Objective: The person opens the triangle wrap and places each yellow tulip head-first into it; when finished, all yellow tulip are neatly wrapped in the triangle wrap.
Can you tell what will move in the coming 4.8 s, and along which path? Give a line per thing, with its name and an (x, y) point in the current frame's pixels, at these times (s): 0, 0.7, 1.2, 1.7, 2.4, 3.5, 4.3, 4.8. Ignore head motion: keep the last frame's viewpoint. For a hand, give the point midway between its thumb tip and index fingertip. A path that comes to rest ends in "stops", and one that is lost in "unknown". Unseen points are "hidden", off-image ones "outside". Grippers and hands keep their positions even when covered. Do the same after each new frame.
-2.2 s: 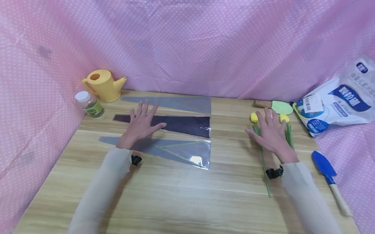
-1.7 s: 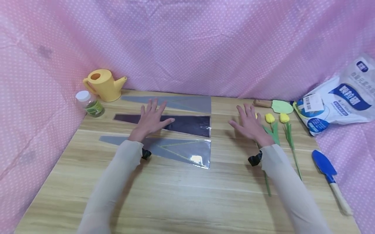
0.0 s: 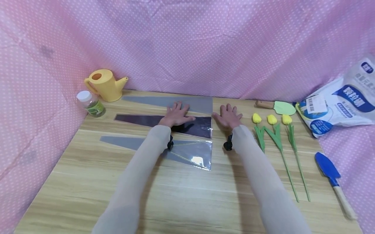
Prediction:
right hand: (217, 110) (216, 109) (216, 109) (211, 101) (210, 94) (205, 96) (202, 97) (202, 100)

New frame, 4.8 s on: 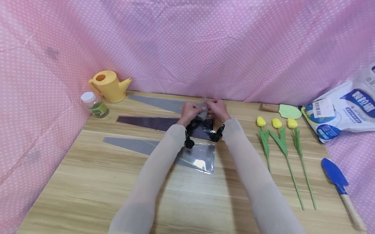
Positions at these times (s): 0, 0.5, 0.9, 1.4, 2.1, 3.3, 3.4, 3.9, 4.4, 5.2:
right hand: (205, 103) (208, 104) (211, 107) (213, 109) (213, 104) (266, 111) (269, 114) (276, 136) (270, 157) (271, 167)

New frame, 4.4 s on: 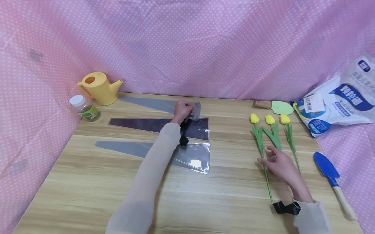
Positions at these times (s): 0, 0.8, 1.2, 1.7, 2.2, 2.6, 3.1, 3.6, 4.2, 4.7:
yellow tulip with green stem: (262, 153) (263, 154) (260, 149) (255, 139) (252, 136) (248, 129) (248, 120) (252, 107) (246, 98) (242, 94)
right hand: (263, 154) (265, 164) (261, 159) (252, 152) (245, 146) (240, 137) (238, 125) (236, 112) (229, 100) (226, 96)

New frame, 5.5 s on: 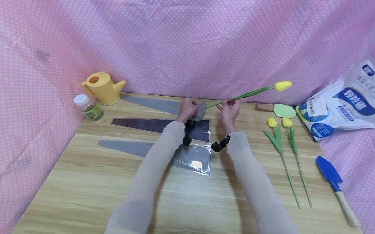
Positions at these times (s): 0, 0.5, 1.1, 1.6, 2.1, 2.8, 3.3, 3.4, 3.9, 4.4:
translucent gray triangle wrap: (170, 107) (171, 107) (173, 107) (174, 107) (174, 107) (176, 107) stops
yellow tulip with green stem: (240, 97) (240, 97) (238, 97) (229, 98) (227, 99) (223, 100) (216, 101) (217, 102) (217, 101) (214, 103)
left hand: (196, 107) (198, 103) (201, 100) (203, 100) (203, 101) (204, 99) (206, 98) (206, 98) (207, 99) (209, 97)
right hand: (225, 99) (225, 98) (223, 98) (226, 94) (233, 93) (228, 96) (223, 97) (224, 97) (225, 96) (220, 96)

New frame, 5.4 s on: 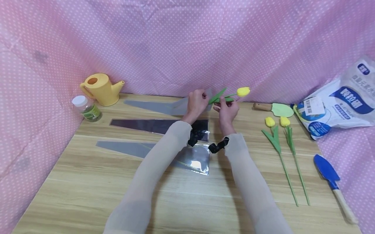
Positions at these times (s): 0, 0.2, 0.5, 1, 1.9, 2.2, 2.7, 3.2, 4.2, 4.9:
yellow tulip with green stem: (204, 104) (203, 104) (198, 105) (198, 106) (190, 106) (190, 106) (190, 106) (189, 106) (193, 107) (193, 107)
left hand: (206, 97) (206, 96) (207, 96) (207, 96) (208, 95) (208, 95) (210, 96) (211, 92) (193, 104) (193, 103)

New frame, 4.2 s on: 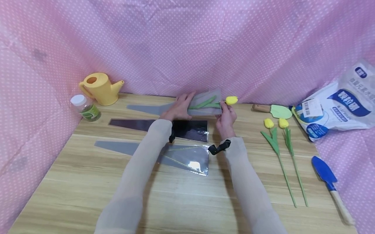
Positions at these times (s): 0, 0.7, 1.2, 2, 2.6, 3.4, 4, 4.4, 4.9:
translucent gray triangle wrap: (180, 107) (178, 106) (178, 107) (179, 107) (179, 107) (175, 106) (171, 106) stops
yellow tulip with green stem: (193, 107) (193, 108) (192, 108) (187, 108) (179, 109) (167, 108) (164, 107) stops
left hand: (193, 104) (193, 103) (193, 104) (194, 103) (194, 103) (192, 103) (187, 104) stops
right hand: (221, 100) (221, 103) (226, 100) (228, 99) (224, 101) (211, 103) (210, 112) stops

